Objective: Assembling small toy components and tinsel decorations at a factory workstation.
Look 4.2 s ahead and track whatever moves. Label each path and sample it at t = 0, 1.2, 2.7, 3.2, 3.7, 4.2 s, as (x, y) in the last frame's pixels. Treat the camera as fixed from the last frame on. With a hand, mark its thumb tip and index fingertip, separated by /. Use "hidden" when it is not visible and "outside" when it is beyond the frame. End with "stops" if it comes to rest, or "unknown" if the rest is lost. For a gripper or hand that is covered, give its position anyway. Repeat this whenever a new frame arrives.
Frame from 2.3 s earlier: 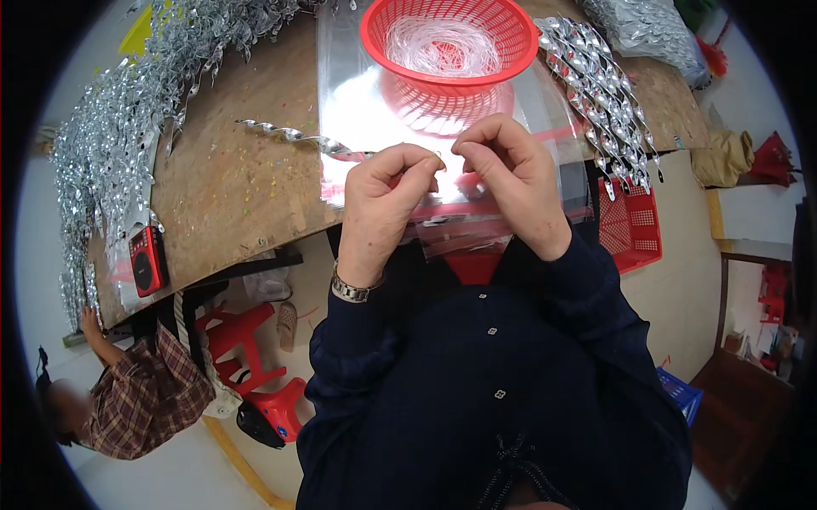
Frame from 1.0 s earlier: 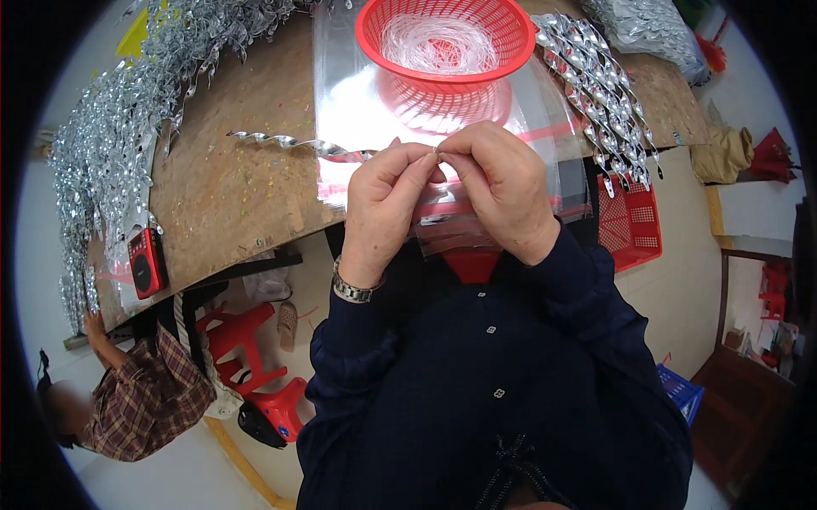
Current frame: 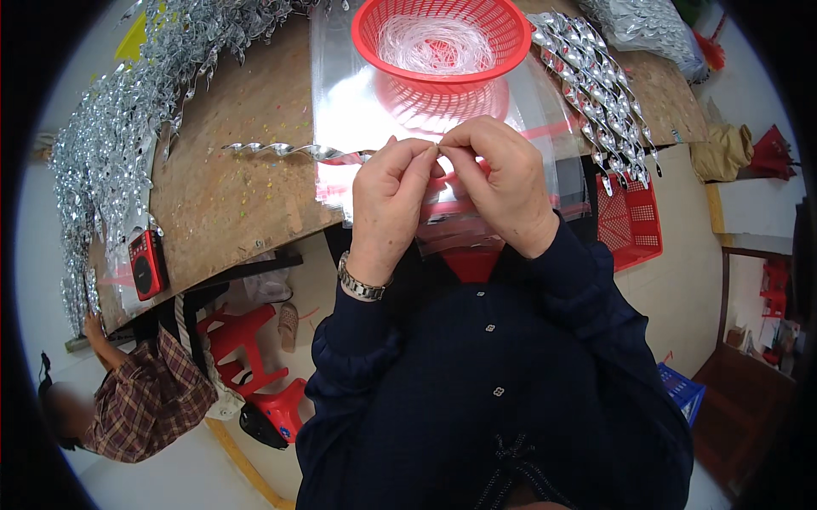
twisted silver strip: (317, 153) (314, 153) (319, 136) (312, 139) (322, 145) (321, 147)
thin clear string: (438, 148) (444, 150) (476, 131) (468, 132) (458, 153) (460, 166)
left hand: (429, 152)/(437, 154) (433, 161)/(439, 158) (399, 164)/(398, 163) (395, 169)/(396, 166) (429, 171)/(432, 170) (449, 175)/(448, 171)
right hand: (456, 149)/(454, 141) (462, 141)/(448, 140) (569, 80)/(565, 95) (549, 83)/(551, 96) (498, 104)/(500, 120) (475, 128)/(477, 141)

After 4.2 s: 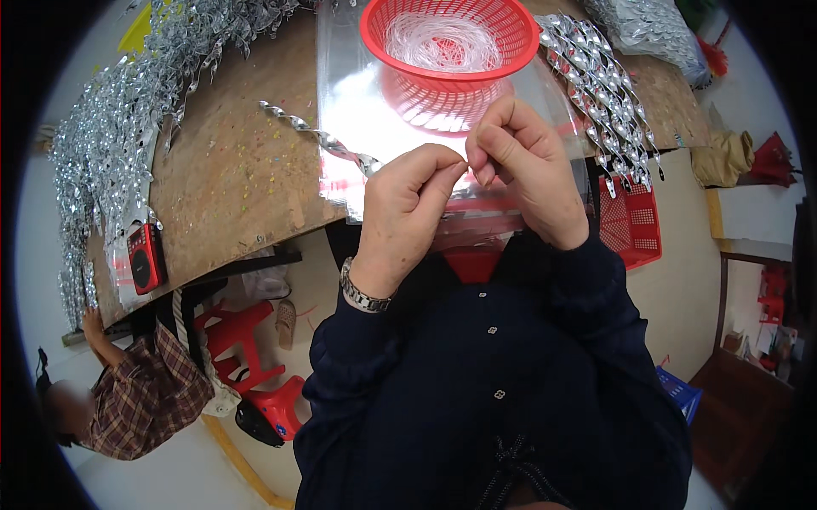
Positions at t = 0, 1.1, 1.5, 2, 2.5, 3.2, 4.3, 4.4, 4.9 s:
twisted silver strip: (328, 142) (326, 139) (302, 141) (524, 60) (557, 90) (613, 89) hidden hidden hidden
left hand: (456, 173)/(456, 169) (432, 191)/(435, 173) (382, 161)/(387, 152) (482, 98)/(505, 63) (562, 4)/outside (475, 196)/(485, 191) (270, 116)/(272, 116) (255, 111)/(253, 110) (207, 92)/(200, 90)
right hand: (484, 128)/(486, 140) (519, 116)/(518, 131) (537, 127)/(533, 138) (517, 154)/(505, 124) (558, 219)/(549, 211) (626, 98)/(631, 99) (524, 192)/(521, 178) (507, 200)/(507, 184) (486, 208)/(484, 194)

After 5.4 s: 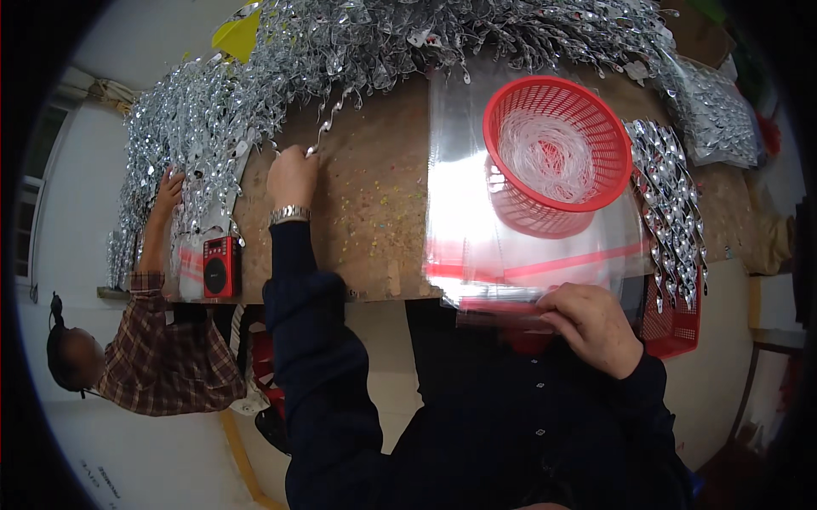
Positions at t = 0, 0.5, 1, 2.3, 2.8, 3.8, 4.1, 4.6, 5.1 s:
twisted silver strip: (319, 135) (280, 190) (468, 246) (488, 241) (492, 240) (506, 283) (502, 285) stops
thin clear string: hidden hidden hidden hidden (548, 155) (548, 233) (544, 239) (544, 247) (538, 247)
left hand: (311, 154)/(300, 160) (307, 194)/(316, 185) (421, 263)/(443, 243) (492, 249)/(499, 259) (497, 250)/(506, 255) (526, 226)/(536, 221) (519, 229)/(527, 226) (533, 243)/(534, 246) (527, 244)/(527, 245)
right hand: (551, 317)/(550, 306) (539, 312)/(538, 299) (570, 253)/(550, 231) (551, 161)/(547, 158) (554, 150)/(554, 146) (565, 248)/(567, 242) (560, 263)/(563, 255) (559, 271)/(559, 265) (556, 263)/(551, 249)

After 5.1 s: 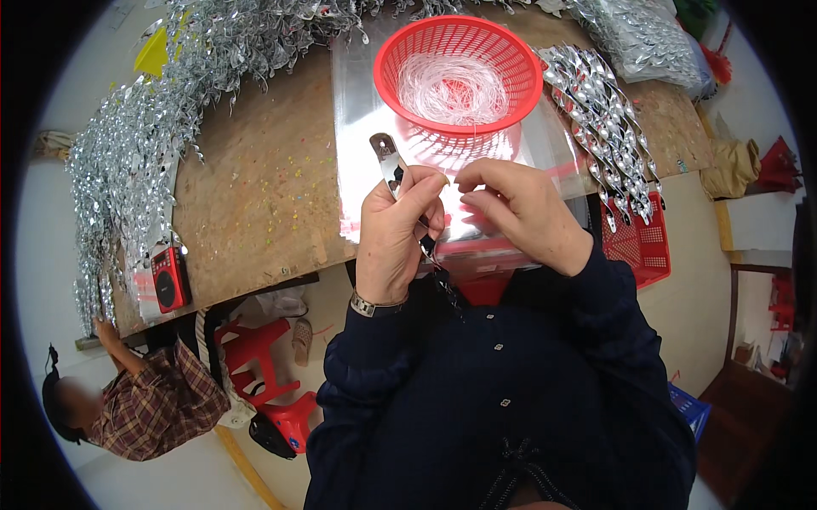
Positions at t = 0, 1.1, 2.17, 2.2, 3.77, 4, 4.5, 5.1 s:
twisted silver strip: (423, 232) (414, 220) (426, 247) (426, 247) (453, 202) (460, 205) (462, 235) (487, 251)
thin clear string: (452, 180) (457, 177) (460, 181) (460, 182) (462, 180) (462, 195) (474, 214) (480, 180)
left hand: (436, 178)/(439, 180) (448, 194)/(448, 178) (419, 183)/(447, 186) (413, 181)/(447, 183) (455, 207)/(468, 190) (466, 218)/(471, 195) (453, 232)/(465, 209) (468, 260)/(479, 241)
right hand: (476, 194)/(469, 180) (471, 180)/(469, 168) (477, 187)/(479, 187) (479, 183)/(480, 184) (483, 183)/(481, 179) (485, 184)/(484, 175) (489, 213)/(486, 210) (505, 241)/(508, 237)

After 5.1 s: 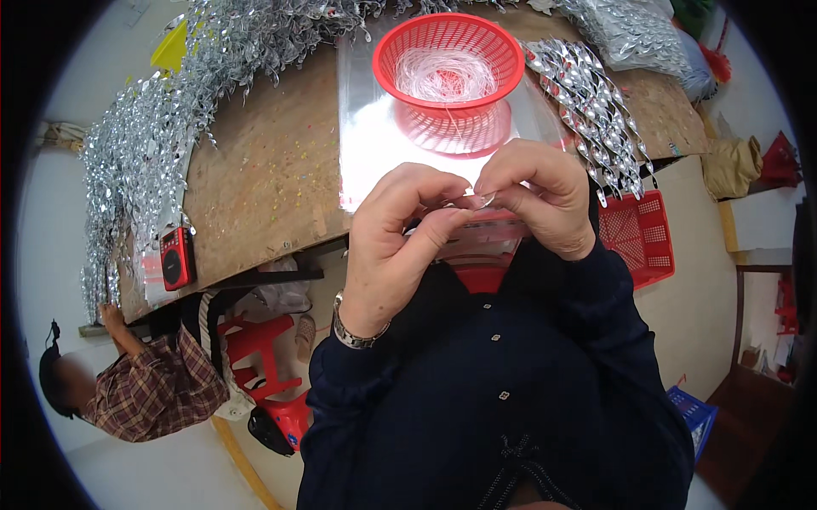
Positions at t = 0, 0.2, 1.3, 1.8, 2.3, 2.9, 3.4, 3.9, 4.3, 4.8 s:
twisted silver strip: (470, 203) (474, 204) (471, 234) (468, 244) (495, 263) (384, 147) (368, 159) (367, 166) stops
thin clear string: (460, 138) (463, 137) (465, 150) (464, 172) (485, 287) (471, 233) (449, 231) (425, 239) stops
left hand: (451, 211)/(461, 193) (453, 210)/(462, 195) (461, 229)/(465, 222) (458, 243)/(453, 240) (477, 240)/(463, 237) (370, 154)/(378, 157) (329, 152)/(335, 153) (328, 156)/(336, 156) (329, 162)/(339, 163) (315, 172)/(320, 173)
right hand: (487, 195)/(489, 190) (490, 199)/(491, 194) (482, 222)/(479, 215) (471, 236)/(471, 221) (486, 243)/(491, 235) (463, 196)/(453, 173) (513, 237)/(496, 235) (487, 256)/(474, 248) (455, 299)/(426, 271) (472, 297)/(449, 278)

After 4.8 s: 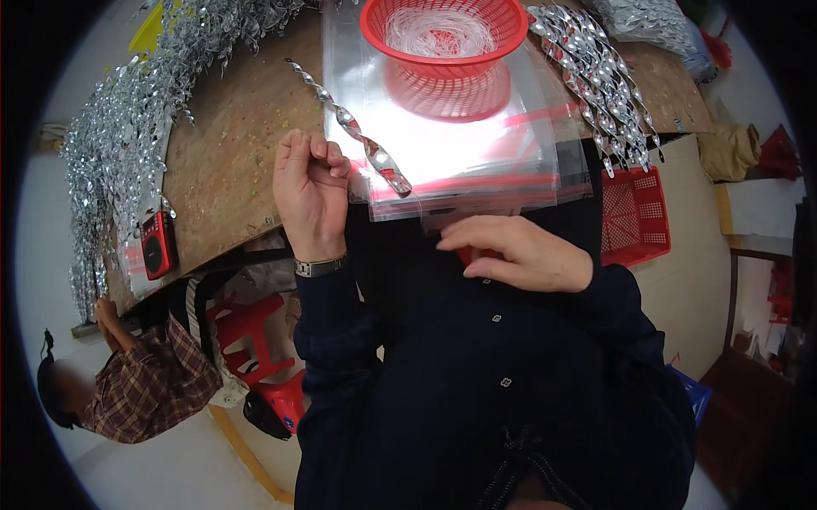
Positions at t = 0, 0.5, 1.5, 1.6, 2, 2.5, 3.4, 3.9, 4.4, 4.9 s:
thin clear string: (421, 214) (415, 230) (421, 220) (421, 220) (422, 219) (422, 219) (424, 235) (410, 173) (401, 164) (410, 170)
left hand: (297, 138)/(302, 139) (297, 148)/(302, 151) (305, 152)/(313, 151) (305, 151)/(312, 150) (310, 153)/(318, 153) (311, 157)/(319, 156) (322, 152)/(331, 152) (361, 157)/(366, 152) (384, 160)/(383, 154) (395, 163)/(397, 156)
right hand: (472, 271)/(447, 250) (454, 293)/(415, 259) (441, 298)/(404, 266) (448, 303)/(412, 275) (450, 244)/(438, 222) (426, 255)/(421, 260) (473, 226)/(447, 214) (439, 164)/(434, 161) (419, 167)/(409, 154) (419, 166)/(415, 164)

